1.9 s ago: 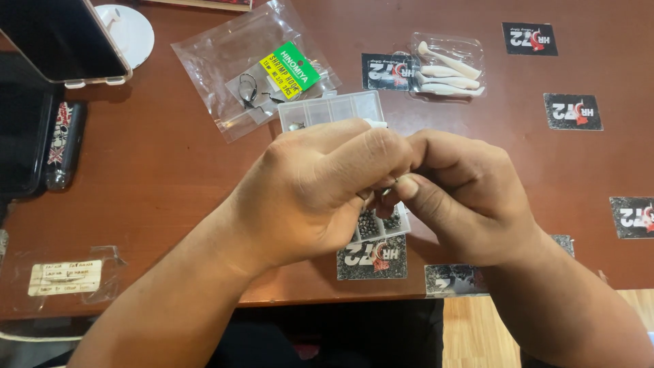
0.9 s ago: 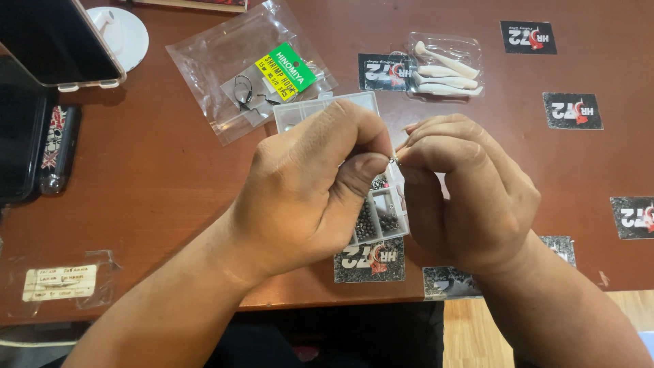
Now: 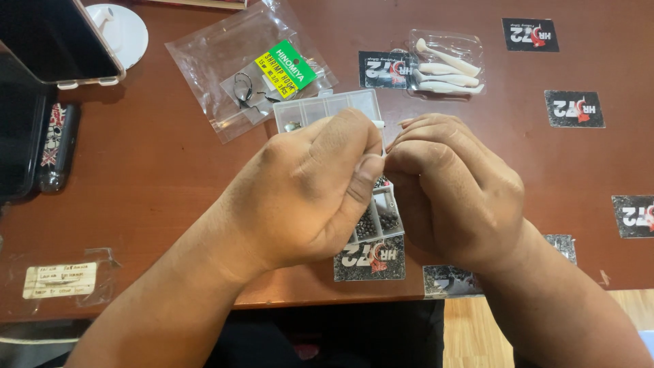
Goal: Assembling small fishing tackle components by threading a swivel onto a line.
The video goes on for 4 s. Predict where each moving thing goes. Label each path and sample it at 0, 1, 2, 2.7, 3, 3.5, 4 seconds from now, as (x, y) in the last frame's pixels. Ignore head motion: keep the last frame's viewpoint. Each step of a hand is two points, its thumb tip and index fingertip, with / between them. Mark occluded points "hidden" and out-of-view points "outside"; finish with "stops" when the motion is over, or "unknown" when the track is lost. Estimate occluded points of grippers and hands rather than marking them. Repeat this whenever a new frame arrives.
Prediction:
left hand: (374, 157)/(364, 163) (375, 169)/(362, 173) (381, 168)/(364, 170) stops
right hand: (402, 163)/(396, 165) (403, 164)/(395, 173) (398, 167)/(393, 171) (396, 167)/(395, 171) (395, 169)/(396, 170) stops

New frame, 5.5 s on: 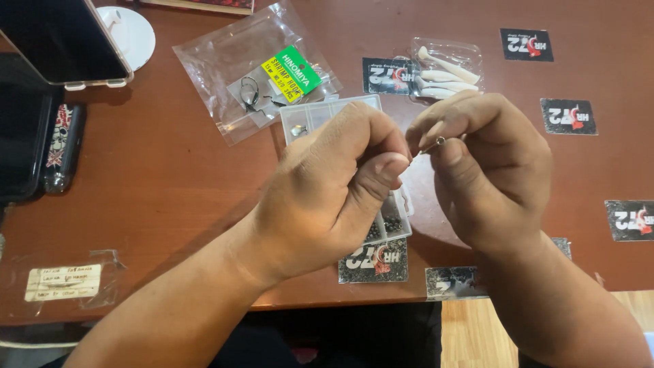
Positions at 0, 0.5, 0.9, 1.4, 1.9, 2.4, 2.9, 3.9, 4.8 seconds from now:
small metal swivel with ring: (431, 146) (430, 157) (427, 160) (432, 160) (427, 159) (423, 164) (417, 171) (407, 170) (404, 179)
left hand: (399, 155)/(396, 164) (398, 159)/(394, 166) (394, 161)/(393, 168) (395, 159)/(390, 167) (396, 163)/(395, 168) (395, 163)/(393, 170) (403, 173)/(400, 172) (398, 155)/(392, 163) (399, 166)/(408, 173)
right hand: (445, 144)/(437, 139) (443, 162)/(421, 153) (440, 166)/(418, 162) (446, 163)/(423, 157) (440, 156)/(422, 151) (437, 163)/(428, 159) (422, 181)/(421, 178) (418, 174)/(415, 149) (411, 180)/(417, 173)

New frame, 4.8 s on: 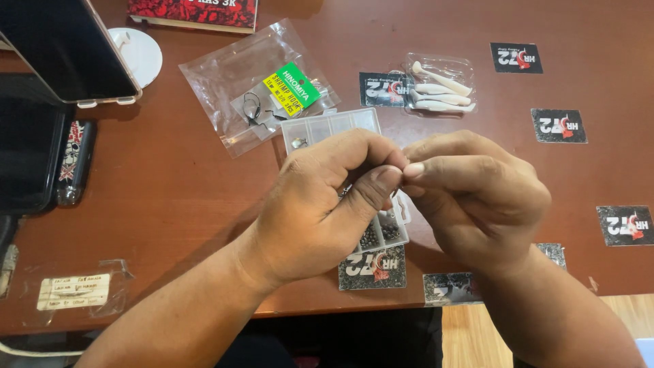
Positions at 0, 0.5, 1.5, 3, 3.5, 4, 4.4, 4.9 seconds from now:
small metal swivel with ring: (400, 182) (427, 139) (438, 131) (439, 133) (442, 138) (468, 137) (482, 153) (471, 147)
left hand: (393, 169)/(403, 176) (390, 170)/(388, 170) (393, 226)/(387, 219) (382, 219)/(377, 206) (376, 213)/(377, 211) (386, 206)/(383, 201) (385, 206)/(378, 202) (383, 202)/(377, 201)
right hand: (407, 183)/(412, 176) (436, 130)/(445, 122) (456, 124)/(453, 121) (456, 125)/(454, 121) (457, 132)/(457, 126) (488, 134)/(482, 129) (500, 142)/(499, 135) (492, 139)/(489, 130)

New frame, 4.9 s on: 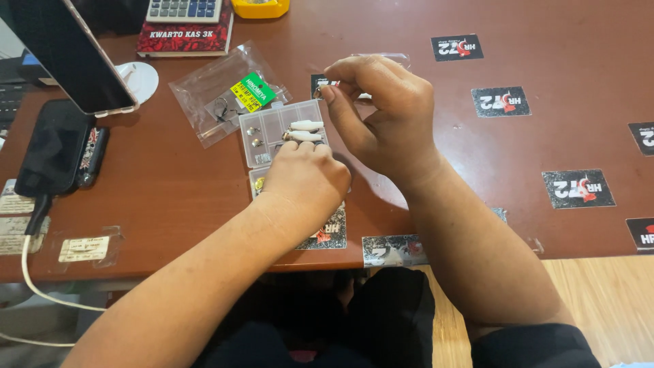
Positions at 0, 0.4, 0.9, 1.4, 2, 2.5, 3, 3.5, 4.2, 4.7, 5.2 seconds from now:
small metal swivel with ring: (318, 93) (318, 93) (317, 95) (318, 93) (317, 96) (311, 101) (309, 103) (309, 102) (316, 114) (299, 113) (305, 112)
small silver spinner blade: hidden hidden hidden hidden hidden hidden hidden hidden hidden (284, 110) (293, 121)
left hand: (331, 181)/(329, 182) (330, 180)/(330, 179) (332, 178)/(329, 177) (325, 178)/(325, 179) (312, 180)/(316, 178) (314, 176)/(316, 175) (315, 178)/(315, 178) (324, 175)/(329, 164) (279, 107)/(282, 104) (276, 111)/(282, 105) (281, 119)/(286, 119)
right hand: (330, 84)/(328, 80) (327, 84)/(327, 80) (324, 87)/(327, 82) (324, 87)/(325, 81) (323, 90)/(324, 85) (316, 96)/(320, 86) (315, 98)/(320, 92) (318, 96)/(321, 87) (322, 109)/(315, 101) (312, 111)/(304, 111) (307, 120)/(316, 113)

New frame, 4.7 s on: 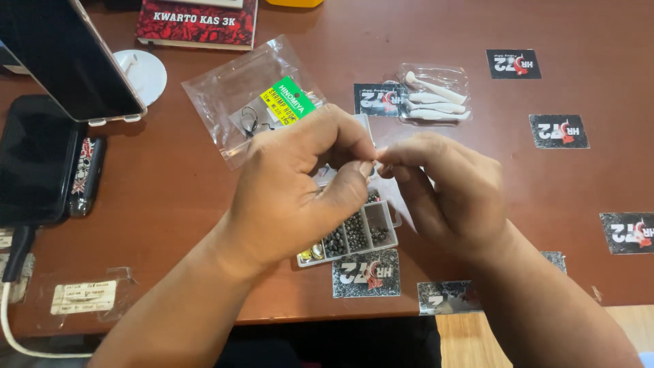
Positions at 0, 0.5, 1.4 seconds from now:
small metal swivel with ring: (379, 164) (388, 164) (399, 170)
small silver spinner blade: (370, 169) (386, 187) (396, 207)
left hand: (358, 167)/(368, 161) (365, 180)/(376, 183) (383, 200)/(386, 200)
right hand: (398, 163)/(385, 160) (399, 182)/(397, 162) (406, 202)/(405, 168)

